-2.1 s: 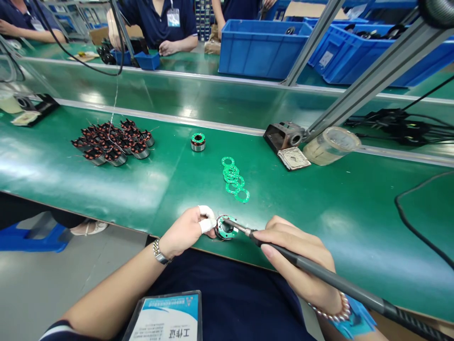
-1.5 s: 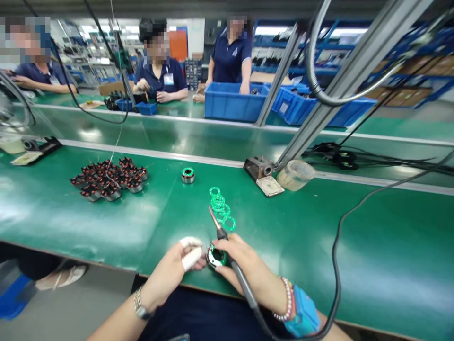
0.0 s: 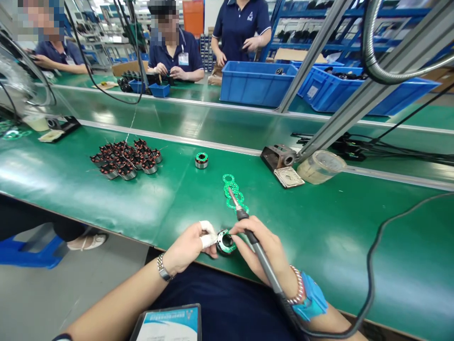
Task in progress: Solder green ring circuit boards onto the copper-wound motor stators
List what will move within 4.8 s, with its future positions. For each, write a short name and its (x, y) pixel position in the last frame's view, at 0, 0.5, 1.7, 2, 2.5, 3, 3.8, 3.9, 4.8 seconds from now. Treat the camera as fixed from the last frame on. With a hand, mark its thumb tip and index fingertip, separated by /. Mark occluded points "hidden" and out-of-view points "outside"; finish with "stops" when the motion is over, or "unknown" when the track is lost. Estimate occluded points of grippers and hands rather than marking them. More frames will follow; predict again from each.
soldering iron: (260, 253) (285, 279) (244, 246) stops
left hand: (221, 237)/(216, 240) (220, 235)/(215, 238) (223, 234)/(217, 235) (218, 235)/(217, 232) (217, 242)/(212, 241) (211, 237)/(214, 237) (212, 251)/(218, 235) (213, 250)/(219, 235) (216, 240)/(219, 241)
right hand: (237, 235)/(233, 234) (259, 260)/(247, 255) (231, 248)/(230, 233) (231, 247)/(229, 232) (232, 246)/(228, 234) (232, 245)/(228, 235) (230, 247)/(226, 233) (230, 248)/(228, 231) (231, 251)/(228, 236)

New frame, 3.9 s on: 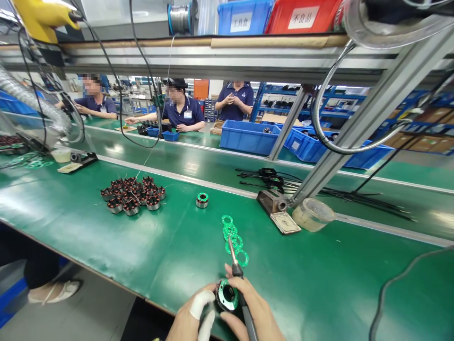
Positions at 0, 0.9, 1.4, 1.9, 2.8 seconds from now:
stator with green ring board: (227, 296) (228, 298) (226, 299) (231, 305) (228, 295)
left hand: (209, 308)/(216, 288) (214, 294)/(217, 296) (210, 312)/(217, 285) (216, 306)/(224, 302) (212, 301)/(218, 294)
right hand: (229, 305)/(226, 282) (230, 310)/(226, 289) (230, 310)/(226, 289) (239, 314)/(233, 291) (232, 307)/(231, 289)

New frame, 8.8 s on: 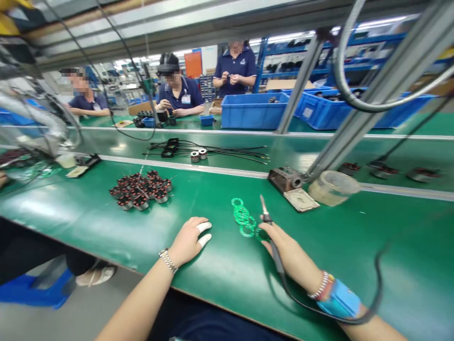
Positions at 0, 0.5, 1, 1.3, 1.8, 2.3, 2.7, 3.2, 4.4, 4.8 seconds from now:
soldering iron: (273, 244) (286, 263) (282, 280) (274, 280) (267, 278) (270, 282) (273, 283) (268, 287) (303, 290) (305, 290)
copper-wound motor stator: hidden hidden (202, 238) (202, 239) (202, 238) (211, 252) (231, 273) (231, 273) (221, 260) (221, 261)
green ring circuit board: (261, 233) (266, 252) (259, 266) (256, 266) (252, 263) (250, 262) (249, 262) (249, 262) (244, 262) (244, 262)
left hand: (207, 232)/(210, 225) (166, 200)/(165, 196) (196, 249)/(193, 230) (192, 254)/(186, 230) (206, 249)/(200, 225) (217, 264)/(211, 237) (236, 283)/(237, 258) (230, 282)/(237, 256) (216, 271)/(231, 250) (217, 271)/(231, 250)
right hand: (264, 239)/(256, 228) (272, 253)/(265, 238) (269, 273)/(260, 254) (261, 272)/(254, 254) (254, 269)/(250, 254) (253, 265)/(248, 252) (253, 267)/(250, 254) (256, 268)/(248, 257) (271, 273)/(264, 272) (272, 273)/(265, 271)

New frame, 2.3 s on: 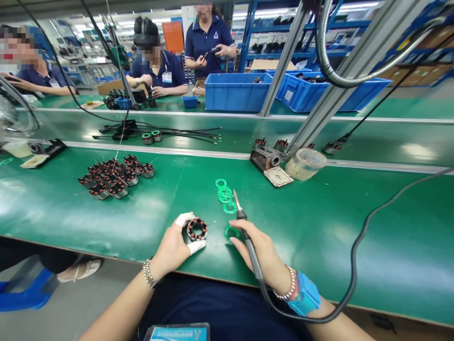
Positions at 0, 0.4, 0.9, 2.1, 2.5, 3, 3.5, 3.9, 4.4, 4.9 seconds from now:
soldering iron: (250, 248) (252, 249) (248, 253) (277, 251) (279, 250) (276, 253) (280, 252) (278, 252) (276, 256) (276, 260)
copper-wound motor stator: (196, 230) (215, 246) (215, 246) (206, 236) stops
left hand: (202, 240)/(196, 217) (220, 254)/(220, 232) (214, 254)/(221, 230) (201, 246)/(215, 226) stops
right hand: (235, 237)/(230, 226) (235, 237)/(232, 226) (238, 239)/(230, 229) (251, 241)/(245, 241) (251, 241)/(245, 240) (250, 243)/(243, 244) (254, 240)/(248, 238) (253, 240)/(246, 239) (251, 247)/(243, 245) (252, 249)/(244, 248)

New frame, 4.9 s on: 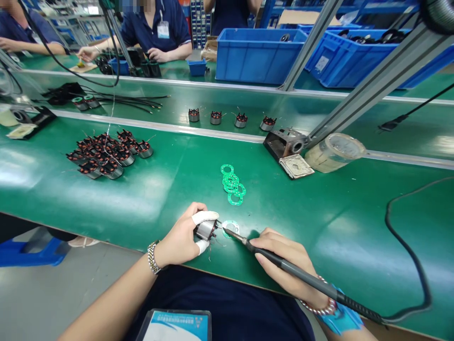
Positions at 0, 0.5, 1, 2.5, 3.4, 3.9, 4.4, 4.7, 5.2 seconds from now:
soldering iron: (289, 268) (312, 264) (373, 189) (276, 250) (253, 253) (247, 253) (255, 256) (266, 257) (250, 254)
copper-wound motor stator: (206, 228) (208, 228) (205, 229) (225, 235) (220, 236) (224, 236) (226, 247) stops
green ring circuit board: (231, 228) (231, 228) (231, 228) (251, 231) (231, 238) (229, 234) (229, 241) stops
left hand: (203, 238)/(218, 219) (201, 238)/(218, 218) (201, 237)/(218, 218) (228, 249)/(227, 219) (226, 246)/(227, 221) (221, 244)/(225, 220) (209, 251)/(213, 228) (219, 229)/(221, 228) (225, 232)/(222, 235)
right hand: (260, 251)/(250, 248) (279, 245)/(271, 242) (357, 167)/(355, 159) (245, 235)/(257, 211) (224, 250)/(223, 226) (223, 241)/(225, 223) (229, 259)/(229, 232) (239, 234)/(237, 226) (234, 235)/(227, 221)

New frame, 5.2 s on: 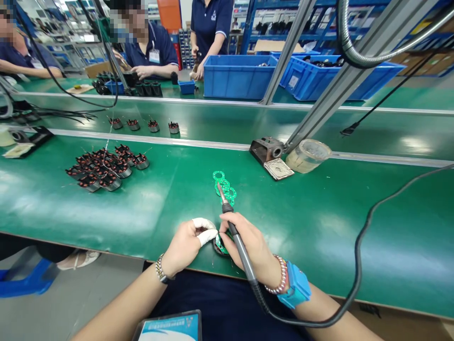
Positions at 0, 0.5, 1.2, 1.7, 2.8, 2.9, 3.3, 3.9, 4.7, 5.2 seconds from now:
soldering iron: (240, 246) (281, 268) (289, 269) (265, 253) (239, 253) (241, 252) (261, 253) (284, 265) (247, 252) (245, 257)
left hand: (218, 231)/(216, 234) (220, 231)/(216, 236) (220, 230)/(214, 234) (221, 231)/(215, 234) (218, 236)/(213, 241) (218, 236)/(213, 241) (216, 236)/(211, 241) (214, 236)/(212, 241) (210, 237)/(211, 239) (218, 250)/(213, 249)
right hand: (226, 232)/(218, 219) (257, 251)/(248, 242) (261, 253)/(248, 250) (248, 242)/(241, 233) (224, 236)/(217, 231) (222, 236)/(216, 231) (237, 236)/(231, 234) (253, 249)/(241, 250) (232, 246)/(219, 238) (225, 251)/(225, 232)

